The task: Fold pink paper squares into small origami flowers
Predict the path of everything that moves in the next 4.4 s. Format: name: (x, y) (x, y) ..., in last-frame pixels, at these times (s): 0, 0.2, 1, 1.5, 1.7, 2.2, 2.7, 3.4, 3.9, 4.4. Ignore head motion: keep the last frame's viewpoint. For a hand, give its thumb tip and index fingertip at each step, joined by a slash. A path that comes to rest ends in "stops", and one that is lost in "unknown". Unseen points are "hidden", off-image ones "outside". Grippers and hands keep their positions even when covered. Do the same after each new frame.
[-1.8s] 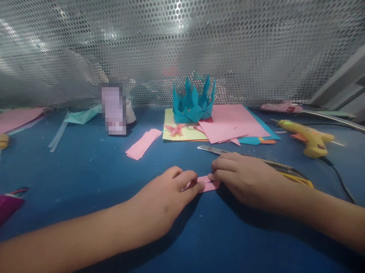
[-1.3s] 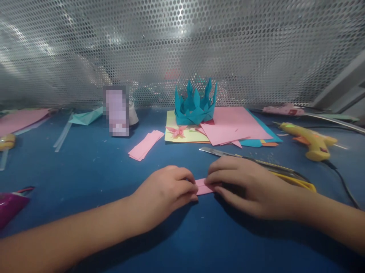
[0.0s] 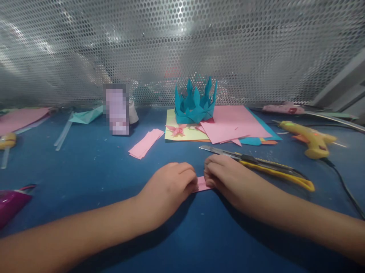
left hand: (197, 183)/(194, 188) (196, 185)/(198, 191) (199, 188)/(198, 192) (191, 196)/(193, 196) (191, 193)/(193, 193) (194, 193)/(195, 197) (197, 190)/(197, 193) (188, 193)/(192, 204) (198, 198)/(197, 194) (201, 188)/(198, 189)
right hand: (210, 176)/(213, 188) (210, 177)/(211, 186) (213, 179)/(217, 186) (218, 178)/(211, 184) (219, 178)/(209, 184) (206, 186)/(206, 185) (202, 184)/(205, 186) (204, 183)/(206, 186) (205, 184)/(204, 186) (210, 178)/(203, 184)

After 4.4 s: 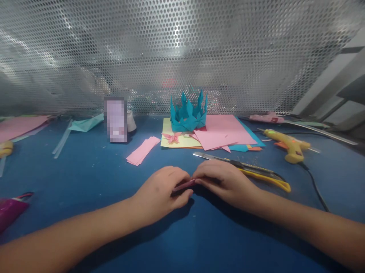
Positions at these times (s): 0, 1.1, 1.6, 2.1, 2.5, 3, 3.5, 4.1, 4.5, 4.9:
folded pink origami paper: (188, 184) (191, 180) (193, 184) (191, 180) (191, 176) (190, 179) (191, 179) (193, 187) (191, 181) (188, 176)
left hand: (190, 189)/(188, 190) (191, 175)/(191, 182) (195, 180)/(192, 186) (191, 174)/(188, 182) (189, 170)/(188, 179) (193, 173)/(193, 181) (190, 172)/(188, 183) (197, 179)/(190, 188) (194, 175)/(188, 183) (187, 171)/(186, 176)
right hand: (197, 180)/(192, 185) (196, 176)/(190, 169) (193, 175)/(196, 181) (193, 179)/(188, 172) (198, 179)/(188, 165) (196, 172)/(191, 169) (198, 174)/(193, 173) (196, 180)/(195, 182) (192, 176)/(194, 169) (196, 178)/(198, 179)

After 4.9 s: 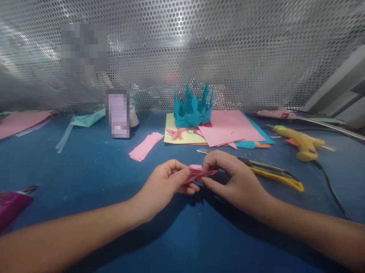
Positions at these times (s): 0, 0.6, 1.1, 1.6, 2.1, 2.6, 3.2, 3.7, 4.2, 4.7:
folded pink origami paper: (195, 174) (193, 172) (195, 174) (192, 173) (191, 168) (187, 169) (189, 169) (192, 170) (187, 166) (186, 165)
left hand: (195, 168)/(192, 174) (197, 167)/(202, 166) (202, 175)/(201, 176) (197, 170)/(196, 169) (192, 165)/(191, 164) (194, 165)/(193, 167) (192, 163)/(194, 163) (196, 168)/(200, 168) (191, 164)/(197, 163) (191, 162)/(197, 165)
right hand: (204, 175)/(207, 177) (203, 175)/(199, 176) (201, 178)/(202, 180) (201, 180)/(198, 179) (202, 177)/(196, 165) (199, 187)/(190, 173) (203, 174)/(205, 158) (203, 175)/(198, 176) (199, 179)/(194, 167) (201, 182)/(192, 172)

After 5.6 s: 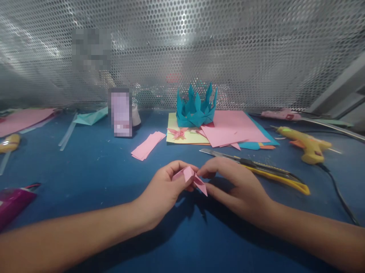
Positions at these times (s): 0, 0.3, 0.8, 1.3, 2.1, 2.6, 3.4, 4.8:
folded pink origami paper: (191, 177) (192, 178) (192, 177) (196, 178) (198, 179) (197, 178) (193, 176) (197, 183)
left hand: (196, 168)/(198, 173) (198, 170)/(199, 170) (200, 172)/(194, 174) (201, 171)/(197, 174) (205, 176)/(204, 181) (205, 174)/(203, 182) (207, 179)/(199, 181) (212, 190)/(205, 189)
right hand: (204, 182)/(199, 180) (205, 181)/(200, 178) (204, 183)/(197, 180) (203, 182)/(200, 181) (205, 178)/(212, 184) (206, 171)/(213, 186) (204, 171)/(213, 186) (208, 184)/(205, 187)

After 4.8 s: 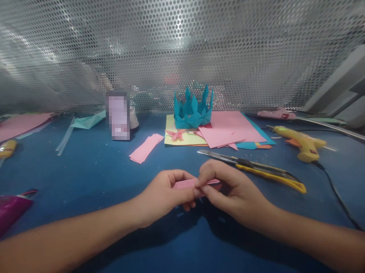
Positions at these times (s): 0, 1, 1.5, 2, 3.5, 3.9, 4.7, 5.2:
folded pink origami paper: (194, 185) (195, 186) (195, 185) (194, 171) (196, 182) (196, 184) (197, 189) (196, 194)
left hand: (208, 191)/(202, 191) (203, 182)/(194, 190) (201, 180)/(194, 188) (198, 176)/(194, 172) (195, 172)/(191, 184) (197, 175)/(191, 183) (202, 179)/(194, 187) (201, 177)/(197, 187)
right hand: (205, 185)/(201, 189) (197, 182)/(204, 187) (200, 178)/(203, 187) (197, 184)/(201, 193) (203, 182)/(199, 181) (206, 188)/(197, 184) (204, 180)/(199, 179) (203, 183)/(200, 186)

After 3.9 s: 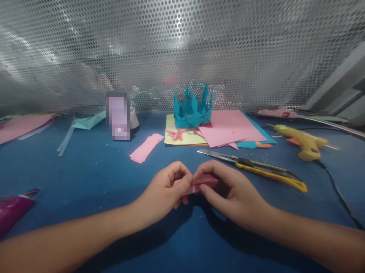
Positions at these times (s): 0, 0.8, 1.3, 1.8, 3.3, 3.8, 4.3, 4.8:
folded pink origami paper: (195, 184) (196, 189) (195, 194) (195, 194) (192, 178) (189, 175) stops
left hand: (196, 174)/(190, 183) (201, 179)/(194, 187) (200, 177)/(197, 187) (200, 180)/(193, 189) (198, 173)/(195, 173) (196, 169)/(193, 170) (197, 168)/(200, 173) (197, 169)/(200, 171)
right hand: (206, 187)/(196, 183) (203, 179)/(198, 179) (202, 182)/(199, 186) (201, 184)/(198, 187) (200, 181)/(194, 182) (204, 183)/(195, 179) (206, 179)/(200, 175) (203, 180)/(195, 174)

